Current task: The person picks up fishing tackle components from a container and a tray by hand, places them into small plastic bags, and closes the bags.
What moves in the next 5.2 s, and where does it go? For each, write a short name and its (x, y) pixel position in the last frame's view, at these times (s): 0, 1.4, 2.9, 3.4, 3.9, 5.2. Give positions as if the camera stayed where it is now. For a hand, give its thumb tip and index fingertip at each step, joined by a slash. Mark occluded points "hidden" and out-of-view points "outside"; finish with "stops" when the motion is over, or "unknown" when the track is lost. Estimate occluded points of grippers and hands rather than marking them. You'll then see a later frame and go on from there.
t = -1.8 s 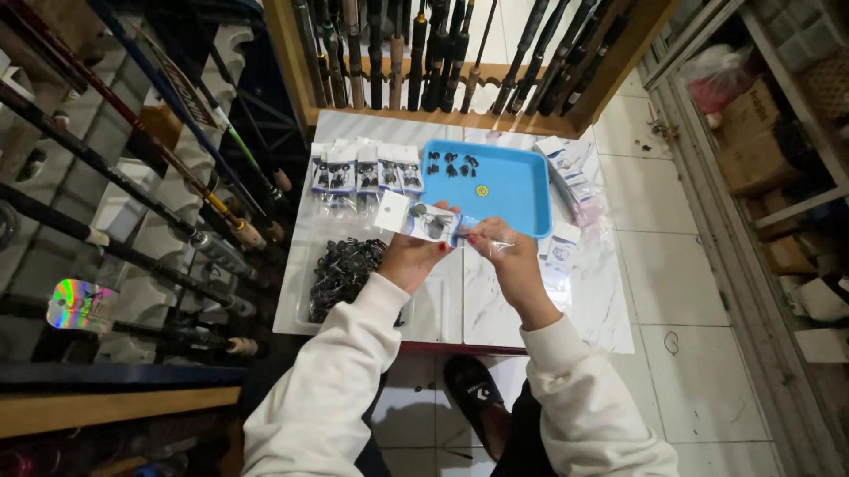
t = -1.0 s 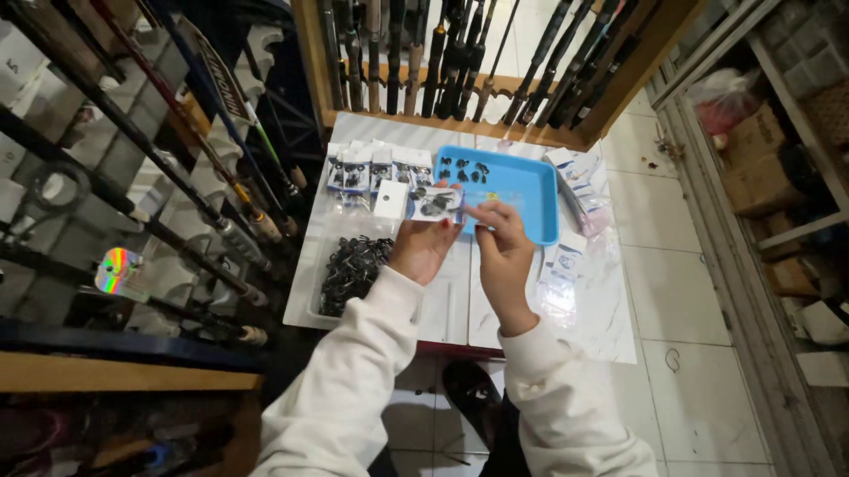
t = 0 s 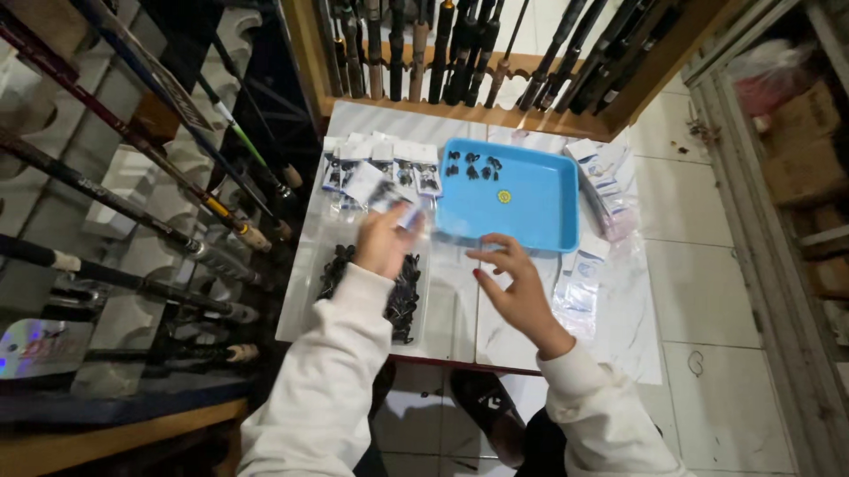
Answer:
small plastic bag with white header card: (389, 200) (327, 161) (332, 171) (338, 161) (334, 170) (334, 170)
left hand: (388, 191)/(383, 187) (345, 180)/(341, 172) (402, 184)/(336, 163) (395, 170)/(327, 154) (445, 176)/(401, 135) (444, 213)/(431, 196)
right hand: (484, 263)/(477, 245) (585, 264)/(581, 252) (537, 262)/(534, 258) (535, 262)/(533, 256) (538, 258)/(533, 253) (581, 288)/(618, 274)

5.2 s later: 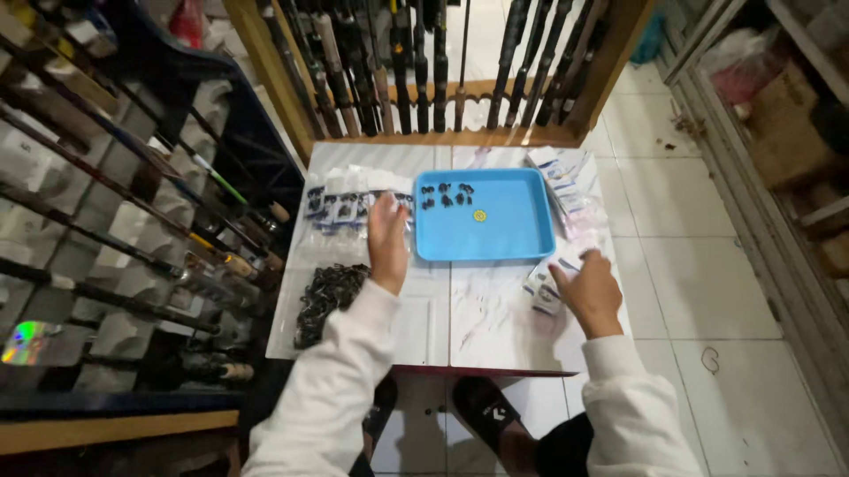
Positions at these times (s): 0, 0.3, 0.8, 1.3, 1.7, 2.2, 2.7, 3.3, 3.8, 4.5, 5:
small plastic bag with blue logo card: (545, 281) (545, 281) (541, 277) (533, 275) (534, 273) (546, 259) (538, 266) (397, 256) (346, 252) (316, 261) (327, 261)
left hand: (394, 224)/(385, 211) (380, 259)/(377, 249) (399, 261)/(399, 248) (401, 263)/(403, 250) (403, 265)/(405, 251) (408, 269)/(411, 257) (424, 272)/(424, 257) (395, 244)/(420, 257) (392, 255)/(384, 234) (347, 253)/(367, 254) (358, 258)/(378, 261)
right hand: (548, 285)/(584, 268) (545, 297)/(572, 272) (568, 284)/(578, 277) (562, 279)/(578, 267) (567, 278)/(579, 270) (571, 270)/(573, 269) (563, 264)/(577, 248) (426, 288)/(429, 265) (428, 286)/(430, 289) (418, 287)/(405, 283) (412, 295)/(403, 292)

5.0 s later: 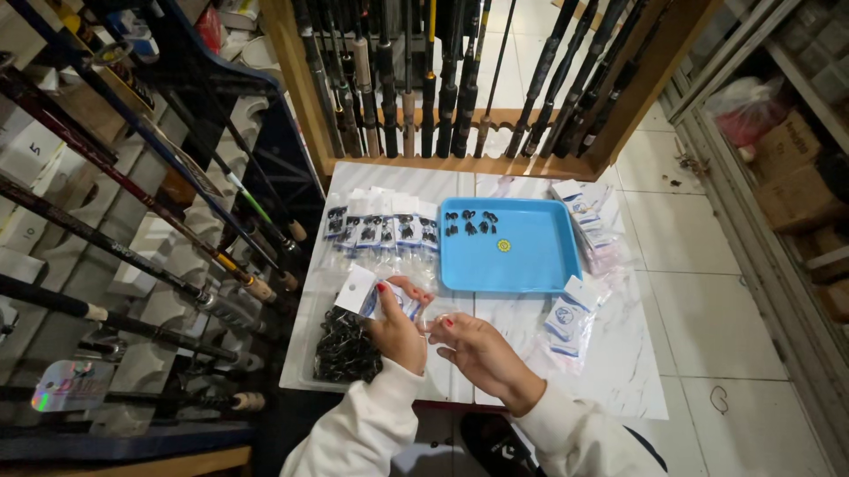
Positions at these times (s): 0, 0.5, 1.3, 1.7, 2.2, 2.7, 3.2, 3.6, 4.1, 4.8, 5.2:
small plastic bag with blue logo card: (385, 299) (391, 297) (429, 282) (371, 250) (365, 247) (382, 249) (390, 254) (387, 254) (389, 257) (411, 267) (401, 266)
black fishing rod ring guide: hidden hidden hidden hidden (490, 217) (517, 253) (537, 235) (530, 225) (469, 264) (445, 269) (423, 260)
left hand: (385, 285)/(405, 288) (398, 281)/(419, 283) (458, 263)/(445, 266) (395, 257)/(393, 243) (395, 258)/(393, 243) (408, 256)/(406, 249) (398, 248)/(407, 249) (401, 250)/(411, 246) (402, 260)/(408, 242) (435, 287)/(431, 250) (427, 283)/(420, 245)
right hand: (440, 326)/(430, 322) (450, 316)/(447, 322) (482, 277)/(467, 278) (496, 243)/(496, 230) (495, 239)/(499, 236) (525, 255)/(524, 247) (533, 236)/(538, 223) (524, 234)/(530, 225) (476, 273)/(473, 265) (473, 271)/(469, 267) (467, 274)/(450, 259)

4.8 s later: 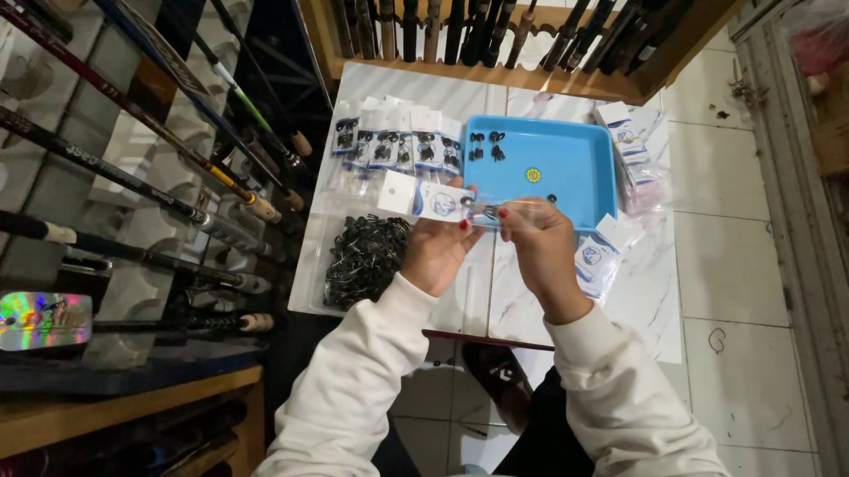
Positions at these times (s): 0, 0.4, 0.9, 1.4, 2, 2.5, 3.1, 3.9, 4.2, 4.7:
small plastic bag with blue logo card: (438, 201) (426, 199) (446, 211) (417, 194) (421, 195) (422, 190) (420, 196) (444, 211) stops
black fishing rod ring guide: (478, 207) (453, 195) (452, 203) (418, 190) (424, 190) (425, 186) (422, 189) (446, 203) stops
black fishing rod ring guide: (535, 205) (535, 205) (535, 205) (535, 205) (519, 212) (506, 219) (515, 206) (491, 217) (476, 218) (452, 219)
left hand: (465, 227)/(460, 183) (456, 222)/(449, 176) (482, 239)/(471, 185) (445, 207)/(440, 175) (448, 206)/(444, 190) (447, 206)/(443, 189) (449, 197)/(444, 180) (485, 236)/(467, 184) stops
right hand: (509, 211)/(505, 206) (508, 216)/(491, 199) (491, 224)/(476, 207) (548, 206)/(542, 194) (515, 219)/(520, 212) (495, 231)/(507, 227) (509, 198)/(514, 193) (515, 215)/(510, 212) (516, 216)/(508, 205) (498, 239)/(483, 217)

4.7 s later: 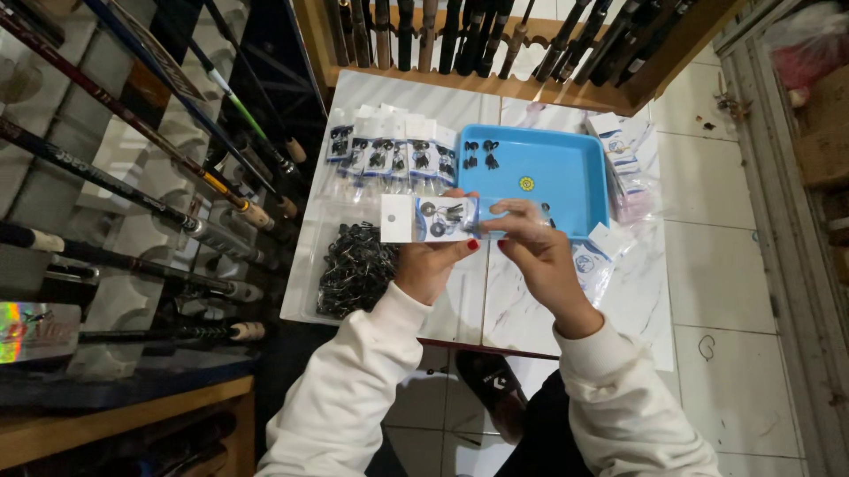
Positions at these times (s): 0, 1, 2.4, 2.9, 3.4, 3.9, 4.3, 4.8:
black fishing rod ring guide: (448, 228) (429, 217) (428, 217) (424, 217) (438, 225) (448, 235) (433, 226) (433, 226)
black fishing rod ring guide: (549, 213) (548, 212) (506, 203) (502, 207) (502, 225) (488, 229) (472, 223) (466, 227)
left hand: (476, 243)/(457, 194) (462, 231)/(448, 189) (460, 226)/(445, 188) (458, 229)/(444, 187) (478, 244)/(462, 194) (488, 257)/(473, 207) (468, 242)/(456, 195) (471, 245)/(458, 197)
right hand: (494, 247)/(479, 225) (546, 219)/(557, 220) (526, 212)/(529, 203) (520, 224)/(519, 211) (526, 231)/(523, 222) (509, 228)/(511, 224) (510, 233)/(499, 214) (489, 250)/(480, 220)

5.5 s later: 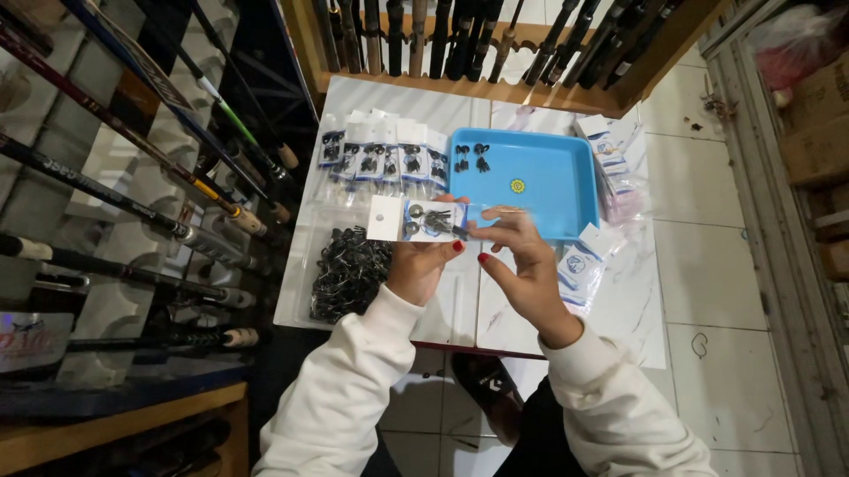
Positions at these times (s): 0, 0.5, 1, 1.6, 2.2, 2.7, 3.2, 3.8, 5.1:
small plastic bag with blue logo card: (428, 220) (431, 222) (427, 220) (428, 224) (433, 226) (438, 227) (437, 216) (335, 135) (390, 158)
left hand: (462, 246)/(448, 200) (463, 249)/(449, 201) (466, 246)/(450, 198) (466, 246)/(446, 197) (471, 251)/(454, 201) (477, 251)/(461, 202) (461, 228)/(461, 195) (353, 164)/(327, 147) (399, 185)/(393, 175)
right hand: (477, 256)/(471, 229) (490, 242)/(487, 220) (473, 260)/(467, 225) (482, 251)/(477, 223) (483, 262)/(473, 227) (486, 265)/(472, 228) (486, 262)/(472, 221) (516, 239)/(504, 214) (606, 254)/(614, 246)

